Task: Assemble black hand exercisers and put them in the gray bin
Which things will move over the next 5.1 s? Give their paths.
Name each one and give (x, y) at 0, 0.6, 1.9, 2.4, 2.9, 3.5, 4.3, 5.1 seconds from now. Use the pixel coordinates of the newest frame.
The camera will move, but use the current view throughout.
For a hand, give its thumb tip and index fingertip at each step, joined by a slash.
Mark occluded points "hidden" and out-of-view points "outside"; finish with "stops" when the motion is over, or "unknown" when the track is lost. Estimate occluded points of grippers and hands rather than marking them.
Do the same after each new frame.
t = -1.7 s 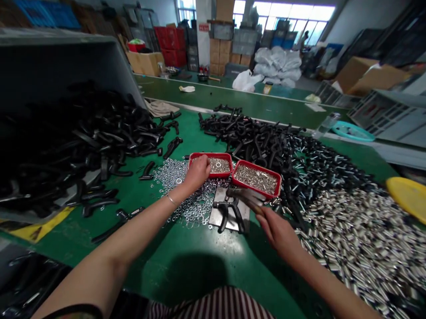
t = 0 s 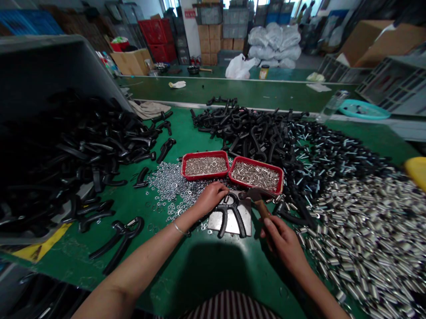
wooden-handled claw hammer: (264, 214) (265, 192) hidden hidden (358, 236) stops
assembled black hand exerciser: (231, 213) (230, 212) (121, 237) (115, 237) stops
silver metal spring: hidden hidden hidden hidden hidden (283, 222) (244, 200) (253, 201)
left hand: (227, 191)/(229, 192) (228, 209)/(230, 203) (118, 237)/(122, 228) (141, 200)/(140, 199) (173, 194)/(170, 194) (255, 204)/(251, 201) (241, 196)/(240, 194) (250, 200)/(249, 197)
right hand: (265, 221)/(261, 224) (261, 203)/(257, 198) unknown

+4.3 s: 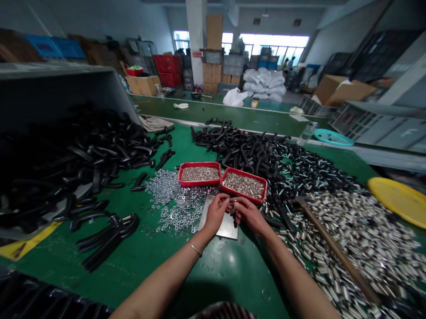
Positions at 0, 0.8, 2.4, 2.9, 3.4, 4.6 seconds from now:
black exerciser main handle: (140, 180) (140, 180) (140, 180) (139, 179) hidden (218, 220)
silver metal spring: (232, 203) (239, 204) (234, 198) (234, 198) (243, 204) (232, 208)
left hand: (229, 200)/(229, 198) (237, 202)/(236, 201) (172, 196)/(179, 192) (133, 192)/(143, 186) unknown
right hand: (235, 204)/(232, 200) (245, 198)/(243, 202) (231, 197)/(231, 194) (232, 199)/(235, 197) (242, 204)/(244, 202) (229, 209)/(231, 206)

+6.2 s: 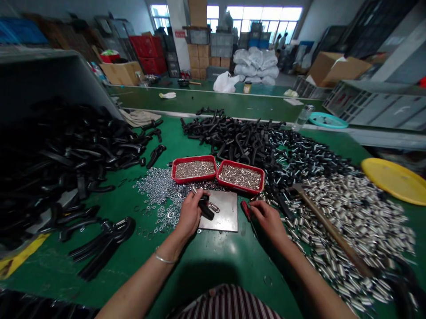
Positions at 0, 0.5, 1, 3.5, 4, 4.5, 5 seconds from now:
black exerciser main handle: (204, 206) (183, 209) (192, 208) hidden hidden (224, 212) (222, 211)
silver metal spring: (194, 190) (173, 193) (193, 193) hidden hidden (219, 195) (220, 199)
left hand: (203, 189)/(205, 192) (180, 190)/(183, 193) (195, 193)/(200, 195) unknown
right hand: (251, 206)/(248, 207) (210, 209)/(209, 209) (216, 197)/(215, 195) unknown

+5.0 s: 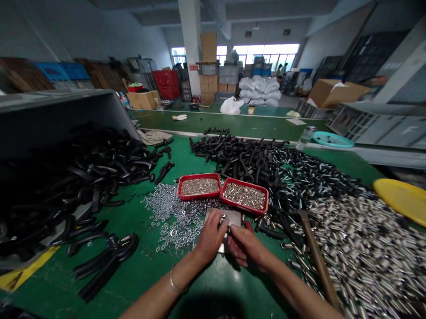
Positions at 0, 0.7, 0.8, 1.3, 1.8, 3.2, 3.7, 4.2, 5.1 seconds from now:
wooden-handled claw hammer: (316, 254) (316, 254) (316, 254) (321, 258) (332, 263) (252, 231) (253, 239) (260, 259) (260, 259)
black exerciser main handle: (224, 232) (222, 230) (222, 230) (222, 230) (222, 230) (220, 229) (216, 228) (292, 292) (240, 252)
curved black exerciser lever: (270, 231) (270, 231) (270, 231) (270, 231) (270, 231) hidden hidden (282, 238) (221, 263)
silver metal spring: (223, 219) (231, 222) (231, 222) (231, 222) (231, 222) (229, 223) (228, 223) (301, 260) (245, 228)
left hand: (224, 219)/(226, 221) (236, 212)/(233, 211) (236, 199)/(235, 200) (241, 197)/(237, 193) (238, 194)/(237, 193) (229, 237)/(224, 210) (228, 235)/(218, 216) (280, 237)/(286, 236) (228, 249)/(232, 233)
right hand: (230, 228)/(227, 240) (251, 244)/(247, 242) (263, 245)/(258, 247) (308, 248)/(308, 237) (311, 229)/(309, 232) (251, 236)/(248, 229) (245, 233)/(241, 227) (301, 262)/(289, 257) (247, 225)/(237, 224)

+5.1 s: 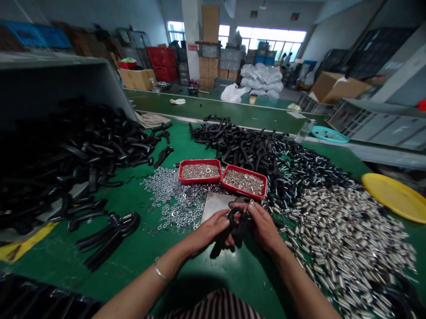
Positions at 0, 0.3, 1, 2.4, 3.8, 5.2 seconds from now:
wooden-handled claw hammer: (260, 234) (260, 234) (260, 234) (260, 234) (260, 234) (250, 212)
black exerciser main handle: (242, 228) (238, 220) (234, 236) (217, 222) (213, 217) (217, 216)
curved black exerciser lever: (222, 239) (204, 222) (215, 237) (214, 209) (215, 203) (220, 202)
silver metal spring: (246, 209) (236, 200) (236, 209) (224, 209) stops
left hand: (231, 226)/(233, 214) (212, 202)/(214, 204) (229, 203)/(229, 211) (223, 199)/(218, 202) (228, 174)/(229, 173) (221, 206)/(218, 208)
right hand: (249, 205)/(239, 205) (237, 196)/(235, 203) (236, 211)/(237, 217) (236, 189)/(236, 188) (230, 201)/(231, 204) (247, 213)/(246, 209)

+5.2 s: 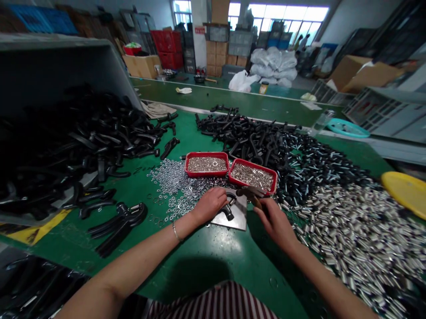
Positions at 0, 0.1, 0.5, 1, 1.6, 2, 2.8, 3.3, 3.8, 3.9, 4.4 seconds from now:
wooden-handled claw hammer: (261, 208) (258, 206) (247, 214) (273, 254) stops
red-handled screwdriver: hidden hidden hidden (263, 208) (268, 197) (244, 183) (226, 181) (244, 184) (234, 183) (242, 179) (239, 184)
curved black exerciser lever: (228, 197) (228, 197) (231, 209) (237, 215) (235, 211) (234, 211) (234, 213) (233, 211) (233, 216) (239, 216) (234, 212)
silver metal spring: (232, 202) (232, 202) (231, 200) (230, 198) (228, 193) (225, 191) stops
left hand: (230, 200)/(226, 202) (230, 203)/(227, 202) (224, 211)/(222, 184) (223, 200)/(219, 184) (228, 205)/(227, 196) (225, 208)/(224, 196) stops
right hand: (257, 209)/(255, 205) (254, 209)/(253, 206) (242, 210)/(242, 210) (283, 222)/(279, 224) (264, 203)/(267, 199) (240, 181)/(241, 182) (222, 183)/(225, 184) (239, 184)/(239, 186) (229, 185)/(230, 189) (234, 181)/(232, 187) (236, 184)/(236, 187)

